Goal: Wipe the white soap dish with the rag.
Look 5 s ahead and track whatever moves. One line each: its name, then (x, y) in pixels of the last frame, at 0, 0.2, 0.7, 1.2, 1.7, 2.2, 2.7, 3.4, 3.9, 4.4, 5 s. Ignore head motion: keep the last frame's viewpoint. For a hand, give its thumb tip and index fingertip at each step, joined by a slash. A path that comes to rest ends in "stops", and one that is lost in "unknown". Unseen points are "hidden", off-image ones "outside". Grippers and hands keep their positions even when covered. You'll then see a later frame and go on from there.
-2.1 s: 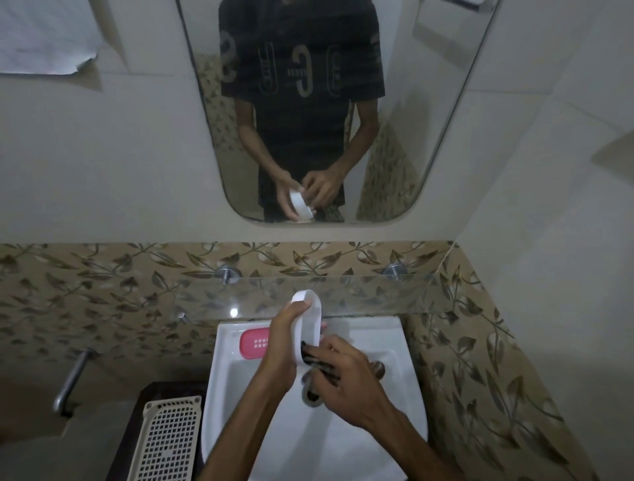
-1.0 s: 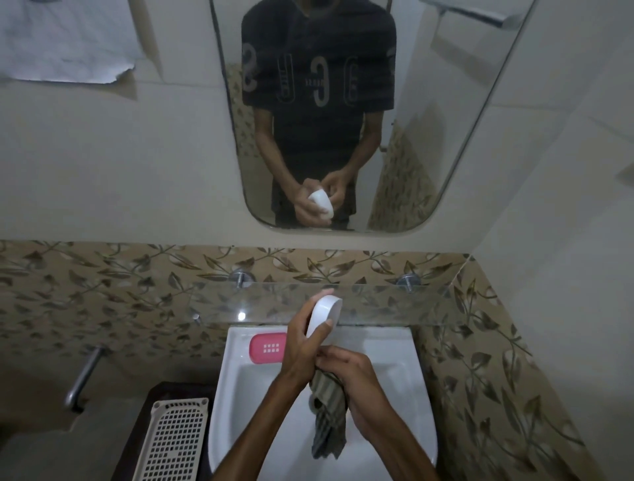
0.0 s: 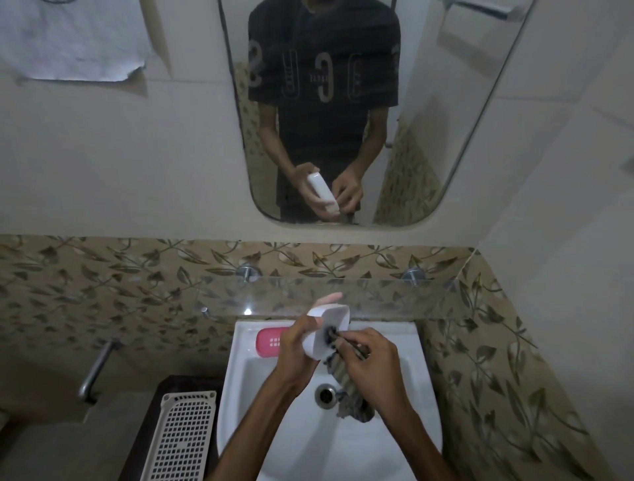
white soap dish: (326, 330) (331, 335) (323, 326) (317, 328) (328, 320) (329, 331) (321, 313) (314, 313) (327, 330) (329, 340) (331, 336)
striped rag: (347, 385) (348, 392) (334, 397) (335, 323) (331, 343) (344, 339) (330, 362) (333, 342) (362, 364) (349, 342) (354, 349)
left hand: (325, 322)/(343, 301) (334, 335)/(345, 308) (323, 329)/(338, 301) (317, 315)/(337, 294) (316, 318)/(337, 302) (330, 323)/(344, 302) (329, 316)/(336, 307) (315, 296)/(344, 311) (331, 317)/(330, 310) (343, 347)/(352, 331) (342, 349)/(354, 339)
right hand: (341, 341)/(336, 337) (329, 349)/(325, 354) (318, 343)/(317, 352) (322, 316)/(319, 312) (316, 336)/(309, 332) (342, 335)/(342, 345) (321, 329)/(313, 315) (335, 323)/(339, 307) (353, 330)/(350, 318) (348, 329)/(350, 316) (344, 314)/(348, 313)

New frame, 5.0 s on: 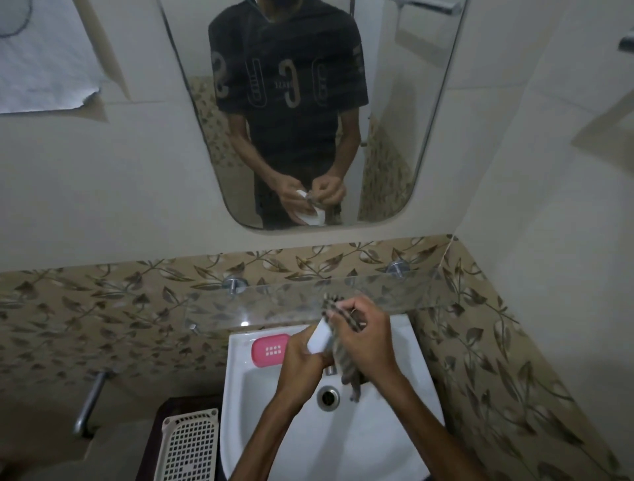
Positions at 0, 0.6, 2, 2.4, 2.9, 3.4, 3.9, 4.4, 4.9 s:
white soap dish: (320, 337) (315, 332) (315, 324) (323, 326) (327, 326) (324, 341) (319, 330) (315, 312) (311, 323)
striped rag: (344, 347) (343, 349) (337, 320) (344, 340) (366, 358) (338, 330) (341, 314) (356, 342) (331, 308)
left hand: (332, 349)/(343, 337) (330, 344)/(336, 321) (332, 317)/(336, 301) (338, 336)/(342, 305) (343, 343)/(341, 308) (339, 343)/(353, 325) (333, 339)/(346, 325) (331, 342)/(327, 320) (329, 338)/(339, 317)
right hand: (331, 314)/(335, 313) (325, 310)/(327, 309) (317, 311)/(316, 305) (336, 297)/(336, 298) (344, 306)/(340, 311) (331, 332)/(328, 321) (328, 306)/(327, 300) (334, 283)/(328, 286) (317, 309)/(314, 300)

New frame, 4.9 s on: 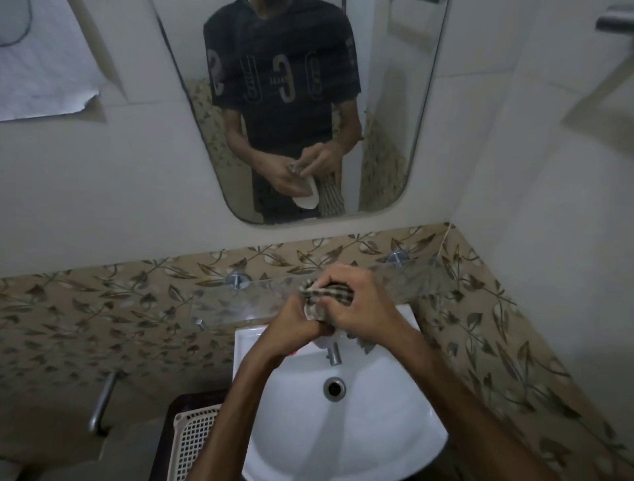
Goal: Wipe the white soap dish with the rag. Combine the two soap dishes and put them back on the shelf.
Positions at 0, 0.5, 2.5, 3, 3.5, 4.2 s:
white soap dish: (313, 311) (325, 304) (317, 287) (310, 291) (316, 331) (326, 358)
striped rag: (332, 296) (356, 339) (337, 339) (335, 381) (349, 383) (376, 345)
left hand: (331, 325)/(340, 304) (341, 325)/(341, 290) (343, 307)/(321, 271) (330, 300)/(322, 270) (332, 338)/(329, 312) (333, 359)/(334, 341)
right hand: (318, 297)/(315, 288) (342, 278)/(337, 274) (333, 295)/(324, 306) (314, 323)/(298, 327) (340, 335)/(328, 338) (381, 337)/(385, 330)

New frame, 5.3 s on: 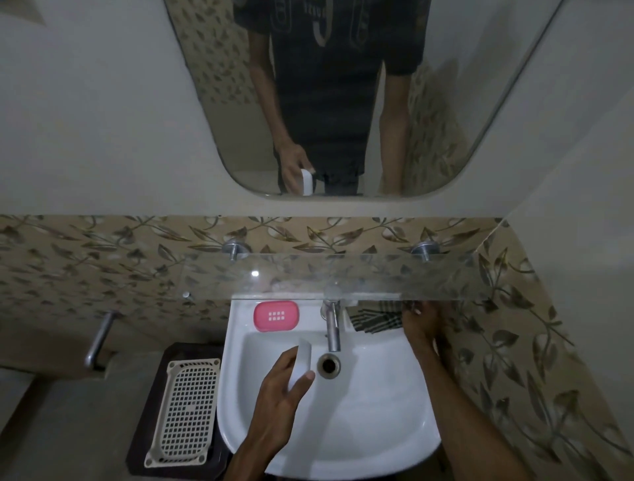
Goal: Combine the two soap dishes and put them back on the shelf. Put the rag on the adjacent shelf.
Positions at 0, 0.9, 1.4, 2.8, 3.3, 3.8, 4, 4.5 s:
white soap dish: (300, 365) (277, 354) (232, 354) (265, 357) hidden hidden hidden hidden
pink soap dish: (276, 315) (276, 315) (269, 315) (278, 353) (300, 356) (333, 292) (336, 274) (338, 274)
left hand: (313, 370)/(310, 343) (274, 363)/(251, 337) (243, 357)/(233, 339) (275, 356)/(267, 331) (275, 333)/(293, 330) (289, 285)/(299, 277) (292, 266)/(309, 268) (290, 271)/(299, 266)
right hand: (406, 313)/(408, 304) (301, 348)/(297, 353) (277, 332)/(285, 316) (266, 361)/(272, 336) (294, 391)/(317, 315) (365, 301)/(367, 280) (365, 280)/(366, 261) (385, 282)/(390, 265)

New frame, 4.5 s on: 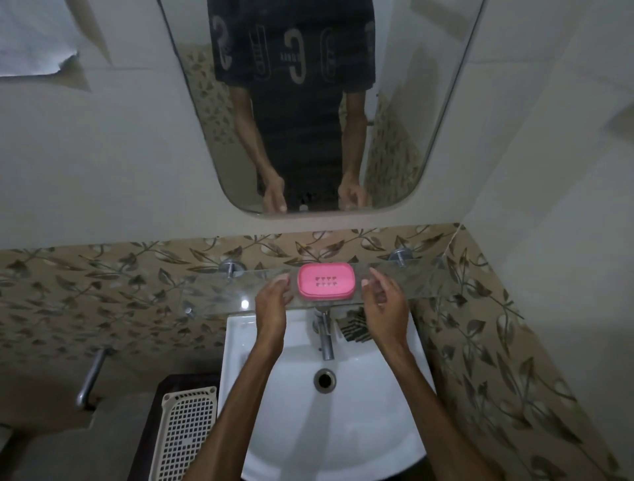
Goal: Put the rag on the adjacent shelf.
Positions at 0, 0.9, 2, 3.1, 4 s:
striped rag: (355, 325) (364, 321) (332, 363) (210, 413) (164, 441)
left hand: (284, 280)/(292, 276) (274, 386)/(286, 380) (286, 370)/(289, 366) (179, 454)/(176, 454) outside/(161, 473)
right hand: (367, 284)/(370, 270) (389, 312)/(386, 307) (375, 352)/(371, 345) (242, 374)/(231, 365) (182, 404)/(180, 401)

